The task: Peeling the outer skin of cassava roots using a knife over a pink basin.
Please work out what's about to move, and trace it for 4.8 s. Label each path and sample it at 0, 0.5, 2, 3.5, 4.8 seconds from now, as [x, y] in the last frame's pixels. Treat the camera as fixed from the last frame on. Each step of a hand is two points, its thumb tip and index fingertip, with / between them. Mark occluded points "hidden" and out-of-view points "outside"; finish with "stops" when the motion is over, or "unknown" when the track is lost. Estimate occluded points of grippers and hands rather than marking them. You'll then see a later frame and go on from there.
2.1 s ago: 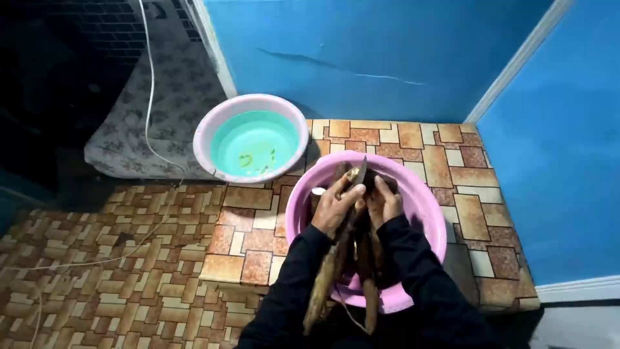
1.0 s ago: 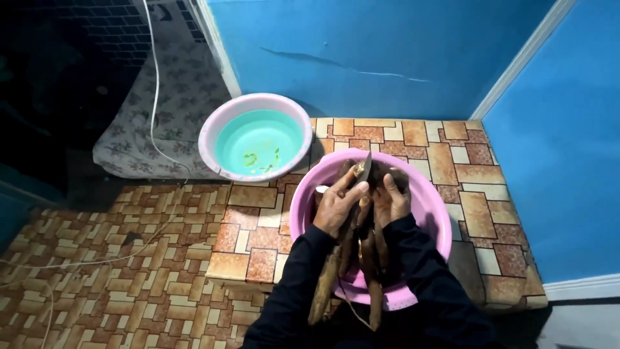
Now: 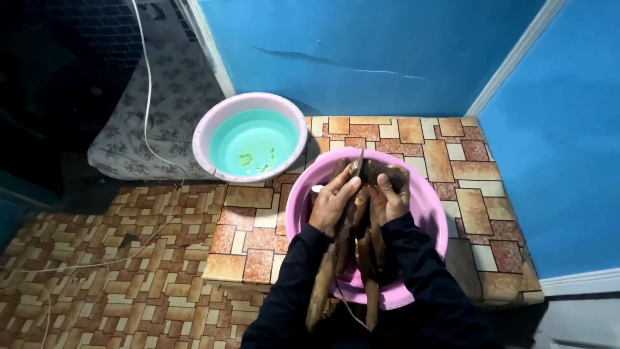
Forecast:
kitchen knife: [357, 173] [358, 172] [356, 174] [364, 195] [374, 207]
short thick cassava piece: [382, 174] [383, 173] [383, 177] [385, 183] [376, 185]
left hand: [357, 181]/[353, 166] [358, 181]/[352, 166] [354, 180]/[350, 167] [365, 197]/[365, 181] [385, 219]/[369, 187]
right hand: [381, 174]/[391, 171] [385, 174]/[393, 168] [377, 177]/[392, 168] [400, 165]/[377, 172] [392, 166]/[371, 174]

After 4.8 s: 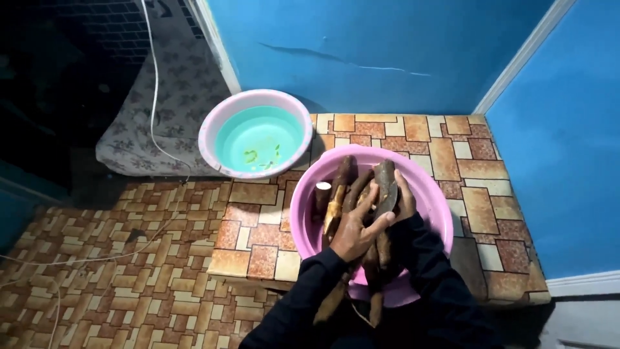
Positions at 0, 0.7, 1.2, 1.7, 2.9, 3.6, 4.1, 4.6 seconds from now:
kitchen knife: [384, 207] [386, 201] [385, 198] [388, 200] [390, 195] [386, 197] [383, 195] [389, 193]
short thick cassava piece: [386, 184] [390, 185] [391, 186] [392, 190] [395, 191] [394, 190] [393, 191] [399, 192]
left hand: [394, 219]/[379, 186] [392, 211]/[381, 181] [390, 207]/[382, 183] [393, 212]/[383, 184] [393, 205]/[385, 179] [386, 206]/[385, 185] [383, 205]/[381, 182] [392, 203]/[387, 181]
right hand: [402, 165]/[380, 173] [410, 169]/[388, 173] [404, 180]/[389, 172] [410, 166]/[388, 173] [407, 168]/[394, 170] [414, 173]/[391, 175] [407, 173]/[391, 171] [410, 186]/[395, 182]

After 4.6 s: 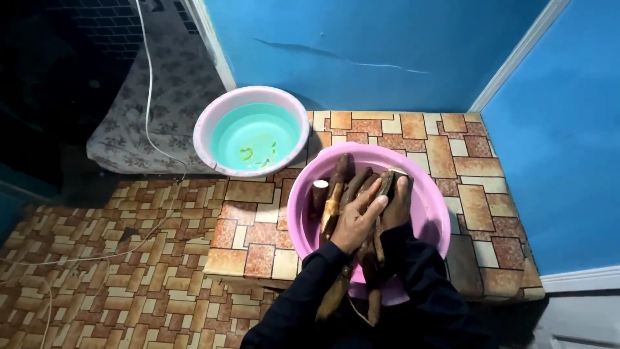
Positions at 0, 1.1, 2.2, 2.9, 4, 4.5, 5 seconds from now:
kitchen knife: [384, 189] [389, 191] [382, 195] [383, 194] [371, 193] [362, 191] [374, 206]
short thick cassava piece: [393, 188] [402, 185] [397, 187] [398, 187] [390, 188] [384, 192] [381, 195]
left hand: [386, 199]/[381, 177] [392, 204]/[389, 178] [374, 209]/[378, 183] [375, 209]/[378, 180] [372, 205]/[373, 183] [357, 194]/[352, 171] [373, 219]/[369, 191]
right hand: [405, 182]/[389, 178] [413, 178]/[404, 169] [387, 202]/[399, 168] [383, 202]/[400, 168] [390, 186]/[397, 173] [408, 173]/[376, 175] [406, 170]/[371, 185]

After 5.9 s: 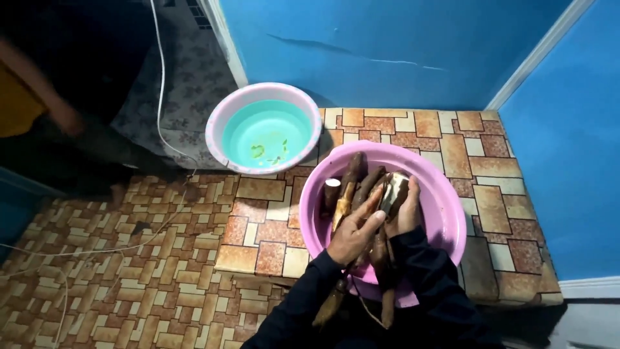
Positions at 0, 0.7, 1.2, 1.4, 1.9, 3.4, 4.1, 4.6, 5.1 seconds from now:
left hand: [383, 214]/[382, 188] [384, 221]/[382, 194] [395, 218]/[387, 191] [396, 218]/[389, 191] [372, 206]/[374, 175] [380, 223]/[376, 200] [360, 217]/[371, 214] [376, 220]/[375, 226] [366, 211]/[359, 243]
right hand: [420, 176]/[395, 174] [416, 175]/[387, 177] [409, 183]/[389, 184] [411, 179]/[394, 177] [416, 179]/[394, 176] [420, 179]/[398, 170] [417, 179]/[397, 172] [410, 182]/[392, 183] [417, 187]/[391, 187]

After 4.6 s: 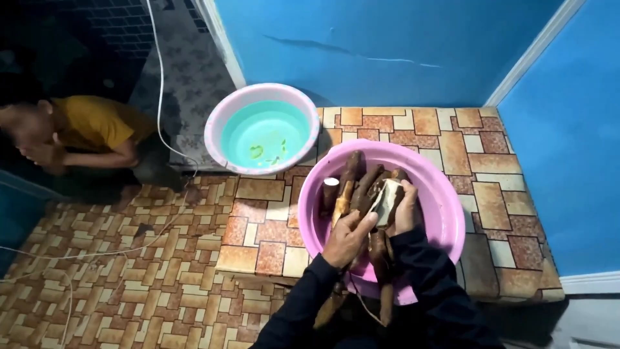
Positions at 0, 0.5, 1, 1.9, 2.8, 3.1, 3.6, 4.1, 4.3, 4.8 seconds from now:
kitchen knife: [375, 205] [374, 203] [370, 199] [373, 201] [379, 214] [381, 216] [374, 211] [370, 204] stops
left hand: [374, 218]/[374, 224] [364, 209]/[358, 241] [361, 210]/[364, 229] [372, 213]/[376, 214] [382, 228]/[366, 204] [385, 230]/[373, 207] [366, 221]/[364, 206] [361, 213]/[361, 233] [353, 203]/[347, 241] [367, 208]/[356, 242]
right hand: [408, 180]/[391, 181] [415, 184]/[390, 184] [405, 177]/[388, 172] [404, 180]/[384, 183] [407, 170]/[404, 171] [415, 156]/[402, 168] [401, 158]/[391, 161] [406, 166]/[392, 170] [406, 166]/[393, 172] [394, 172]/[382, 180]

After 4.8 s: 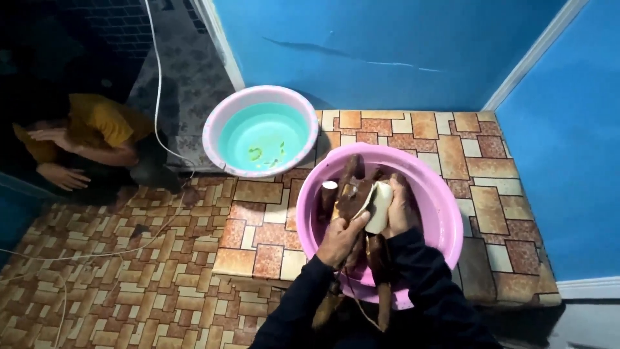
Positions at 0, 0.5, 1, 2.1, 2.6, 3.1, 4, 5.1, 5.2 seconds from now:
kitchen knife: [369, 206] [360, 207] [368, 204] [350, 201] [379, 221] [381, 224] [372, 214] [366, 208] [365, 214]
short thick cassava piece: [381, 207] [382, 212] [379, 206] [380, 204] [390, 196] [390, 197] [389, 198] [386, 201] [383, 203]
left hand: [365, 212]/[354, 247] [347, 215]/[359, 227] [366, 215]/[357, 231] [337, 193]/[338, 238] [386, 235]/[368, 199] [392, 241]/[372, 205] [368, 226]/[370, 206] [355, 215]/[368, 211] [360, 217]/[369, 208]
right hand: [392, 176]/[380, 184] [397, 179]/[377, 187] [374, 185]/[375, 178] [378, 181]/[379, 173] [384, 182]/[390, 175] [385, 179]/[400, 168] [397, 168]/[394, 169] [398, 175]/[384, 173] [396, 176]/[384, 173]

